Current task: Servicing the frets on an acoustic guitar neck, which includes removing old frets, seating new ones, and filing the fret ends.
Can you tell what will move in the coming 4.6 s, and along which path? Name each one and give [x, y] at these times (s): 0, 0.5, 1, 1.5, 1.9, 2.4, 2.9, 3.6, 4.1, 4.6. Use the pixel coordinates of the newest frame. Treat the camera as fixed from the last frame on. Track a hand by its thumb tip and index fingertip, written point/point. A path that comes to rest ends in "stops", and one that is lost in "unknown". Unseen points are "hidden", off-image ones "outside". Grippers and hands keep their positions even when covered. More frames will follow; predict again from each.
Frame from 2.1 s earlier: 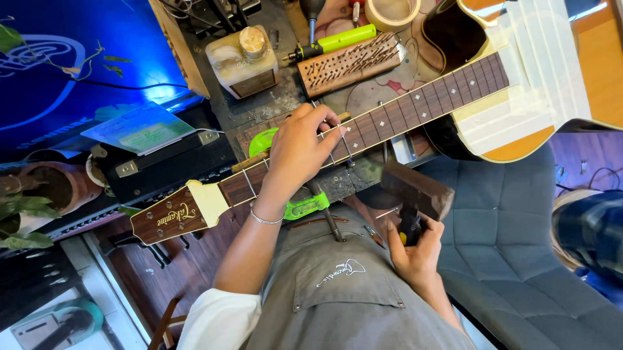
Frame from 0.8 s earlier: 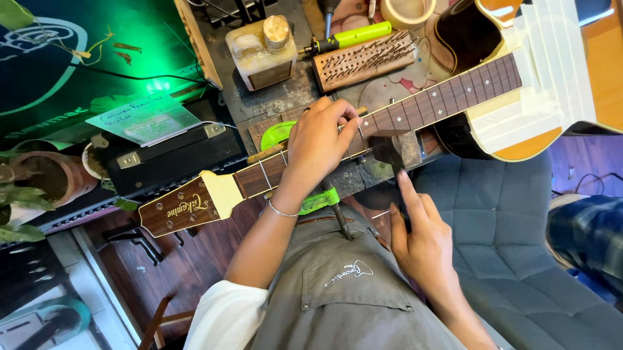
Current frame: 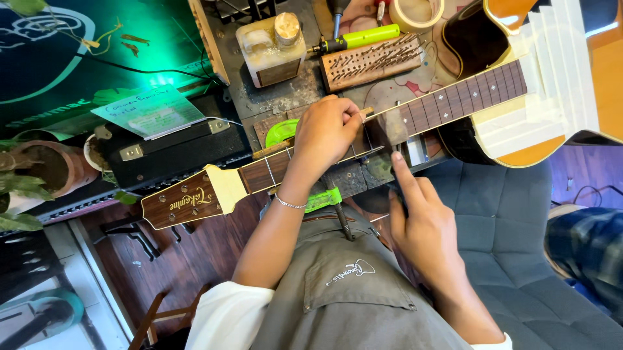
hammer with black and yellow handle: [391, 144] [387, 137] [388, 131] [404, 160] [408, 172] [481, 197] [504, 203] [469, 172] [471, 169] [486, 161]
silver metal fret-setting block: [417, 152] [417, 152] [417, 152] [418, 151] [419, 151] [421, 150] [428, 157] [430, 239] [430, 251] [363, 150]
left hand: [361, 115]/[358, 120] [360, 158]/[358, 136] [358, 155]/[360, 143] [358, 156]/[364, 130] [365, 157]/[366, 127] [416, 172]/[428, 147] [422, 172]/[418, 141] [430, 261]/[428, 209] [441, 286]/[442, 218] [383, 176]/[361, 122]
right hand: [398, 193]/[396, 157] [391, 185]/[392, 144] [391, 179]/[390, 137] [402, 202]/[408, 166] [406, 217]/[413, 184] [457, 232]/[487, 207] [473, 232]/[508, 211] [425, 230]/[485, 177] [441, 240]/[480, 175] [448, 205]/[491, 168]

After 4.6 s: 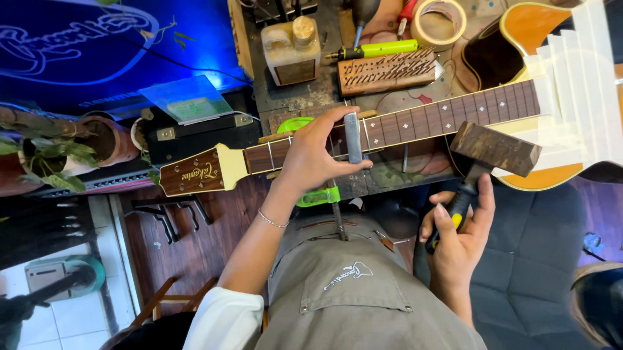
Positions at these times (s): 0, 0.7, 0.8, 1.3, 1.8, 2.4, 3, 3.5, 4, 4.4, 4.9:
hammer with black and yellow handle: [481, 169] [506, 156] [512, 151] [533, 133] [534, 127] [472, 133] [402, 136] [395, 155] [392, 168] [400, 141] [414, 151]
silver metal fret-setting block: [352, 138] [363, 129] [362, 128] [369, 125] [374, 122] [378, 121] [374, 125] [370, 123] [369, 125] stops
left hand: [373, 168]/[355, 113] [376, 158]/[362, 107] [378, 157]/[362, 107] [382, 160]/[365, 106] [386, 158]/[367, 104] [389, 153]/[373, 103] [385, 155]/[370, 104] [376, 161]/[368, 107] [378, 158]/[367, 107] [382, 153]/[367, 105] [382, 156]/[368, 106]
right hand: [438, 209]/[486, 177] [462, 198]/[508, 167] [467, 192]/[514, 162] [484, 174]/[535, 142] [484, 171]/[537, 137] [459, 184]/[499, 134] [407, 201]/[409, 142] [393, 217]/[404, 165] [394, 228]/[410, 192] [394, 204]/[412, 149] [404, 212]/[425, 161]

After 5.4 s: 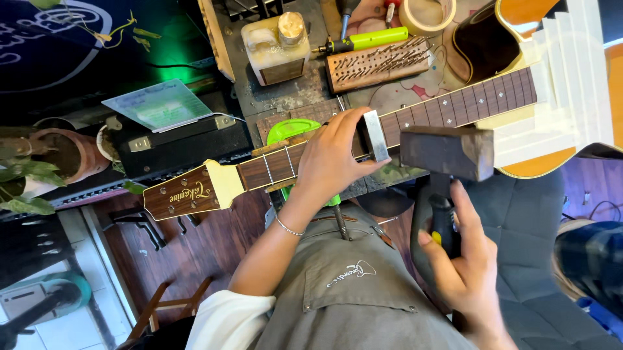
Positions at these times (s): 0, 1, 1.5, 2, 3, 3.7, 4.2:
hammer with black and yellow handle: [443, 180] [396, 166] [392, 173] [392, 173] [392, 173] [416, 173] [458, 199]
silver metal fret-setting block: [374, 136] [365, 147] [314, 124] [308, 120] [351, 137] [378, 133] [376, 134]
left hand: [386, 162]/[368, 110] [389, 182]/[370, 123] [334, 139]/[317, 101] [328, 136]/[315, 99] [378, 166]/[351, 102] [388, 161]/[371, 107] [388, 162]/[369, 108]
right hand: [425, 237]/[455, 186] [389, 177]/[402, 145] [390, 183]/[397, 160] [362, 153]/[358, 113] [396, 187]/[412, 167] [418, 220]/[424, 201] [468, 259]/[461, 228]

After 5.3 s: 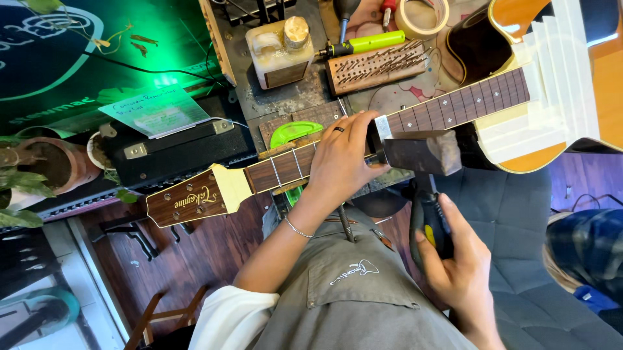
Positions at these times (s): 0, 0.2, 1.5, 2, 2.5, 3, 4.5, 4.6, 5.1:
hammer with black and yellow handle: [424, 177] [416, 173] [413, 167] [435, 166] [418, 165] [401, 164] stops
silver metal fret-setting block: [381, 135] [383, 134] [380, 131] [383, 137] [367, 139] [382, 207] [348, 214] [340, 215] [327, 229]
purple-handled screwdriver: [371, 162] [371, 162] [371, 162] [371, 162] [371, 162] [371, 162] [371, 161] [369, 161] [396, 234]
left hand: [386, 168]/[376, 116] [389, 170]/[379, 117] [391, 163]/[375, 115] [391, 164]/[377, 116] [400, 162]/[369, 111] [410, 230]/[382, 179] [346, 204]/[363, 192] [335, 201]/[357, 194] [303, 218]/[337, 205]
right hand: [422, 236]/[448, 200] [417, 232]/[434, 197] [415, 232]/[434, 188] [428, 233]/[451, 188] [423, 203]/[430, 164] [423, 199]/[431, 162] [367, 170]/[374, 159] [370, 172]/[379, 163] [442, 232]/[437, 220]

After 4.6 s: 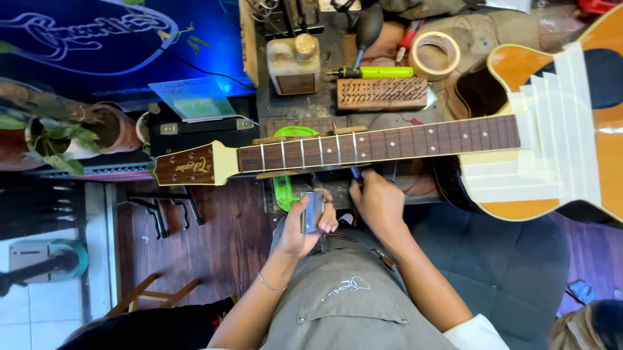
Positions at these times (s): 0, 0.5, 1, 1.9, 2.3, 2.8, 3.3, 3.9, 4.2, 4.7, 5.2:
silver metal fret-setting block: [311, 212] [284, 209] [270, 215] [267, 201] [273, 202] [268, 202] [267, 198] [287, 210] [300, 205] [309, 199] [304, 193]
purple-handled screwdriver: [355, 174] [347, 228] [335, 220] [315, 230] [314, 232] [320, 241] [318, 242] [377, 186] [347, 178] [351, 186] [351, 186]
small brass caul insert: hidden hidden hidden hidden hidden hidden hidden hidden hidden [319, 215] [347, 198]
left hand: [309, 197]/[333, 197] [264, 191]/[301, 192] [254, 193]/[288, 193] [250, 191]/[286, 197] [263, 190]/[290, 197] [244, 179]/[281, 187] [253, 183]/[282, 186] [272, 182]/[298, 185] [293, 178]/[313, 180] [308, 175]/[314, 173] [332, 197]/[317, 181]
right hand: [355, 186]/[366, 179] [388, 238]/[389, 228] [369, 233]/[375, 222] [336, 243]/[330, 230] [335, 245]/[325, 231] [336, 247]/[336, 241] [333, 258]/[324, 254] [386, 195]/[388, 187] [347, 195]/[346, 180] [313, 229]/[320, 214] [346, 220]/[347, 206]

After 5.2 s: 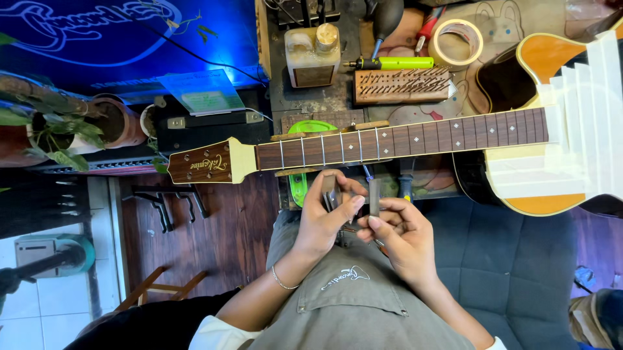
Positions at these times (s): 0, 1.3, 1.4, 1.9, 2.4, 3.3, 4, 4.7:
silver metal fret-setting block: [331, 193] [341, 187] [343, 187] [351, 191] [364, 198] [352, 197] [370, 187] [386, 190]
small brass caul insert: [374, 198] [400, 185] [402, 186] [410, 191] [419, 197] [373, 192] [402, 207] [436, 225]
left hand: [360, 198]/[343, 181] [372, 197]/[359, 184] [375, 196]/[362, 183] [385, 202]/[369, 183] [398, 210]/[381, 190] [352, 207]/[350, 179] [369, 200]/[367, 175] [428, 226]/[432, 211]
right hand: [374, 221]/[374, 207] [428, 177]/[429, 179] [429, 179]/[433, 181] [439, 186]/[443, 190] [447, 192]/[449, 195] [395, 194]/[382, 200] [390, 187]/[390, 175] [451, 230]/[447, 222]

